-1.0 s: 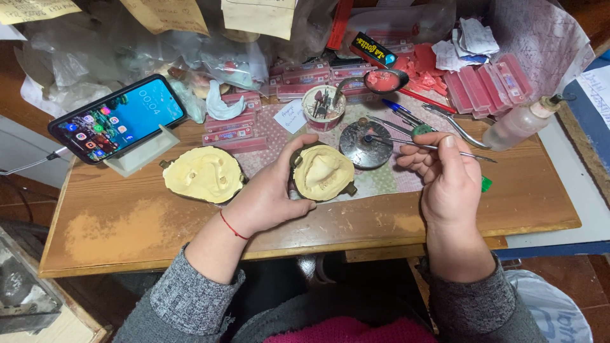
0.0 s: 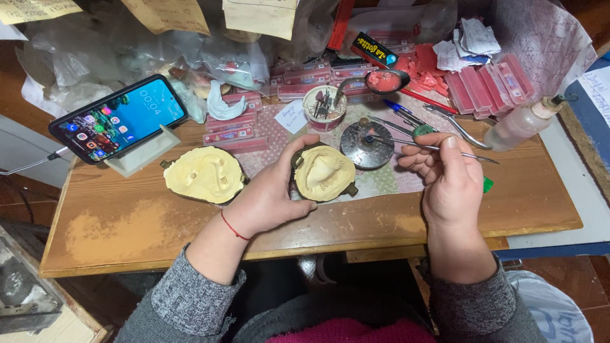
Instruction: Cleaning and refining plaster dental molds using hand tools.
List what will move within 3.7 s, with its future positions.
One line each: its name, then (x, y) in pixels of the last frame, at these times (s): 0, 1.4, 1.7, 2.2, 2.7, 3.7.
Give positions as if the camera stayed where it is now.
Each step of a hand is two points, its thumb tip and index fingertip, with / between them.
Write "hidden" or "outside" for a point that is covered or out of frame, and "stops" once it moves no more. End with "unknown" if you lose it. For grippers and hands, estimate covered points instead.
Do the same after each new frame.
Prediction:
thin metal carving tool: (434, 148) (434, 159) (383, 209) (381, 211) (375, 217) (363, 196)
left hand: (313, 208)/(314, 136) (313, 206)/(313, 134) (311, 206)/(314, 134) (312, 205)/(312, 132) (313, 205)/(309, 130) (316, 202)/(303, 130)
right hand: (452, 137)/(423, 140) (458, 156)/(423, 156) (392, 206)/(372, 201) (386, 207)/(368, 204) (375, 213)/(364, 209) (341, 182)/(344, 191)

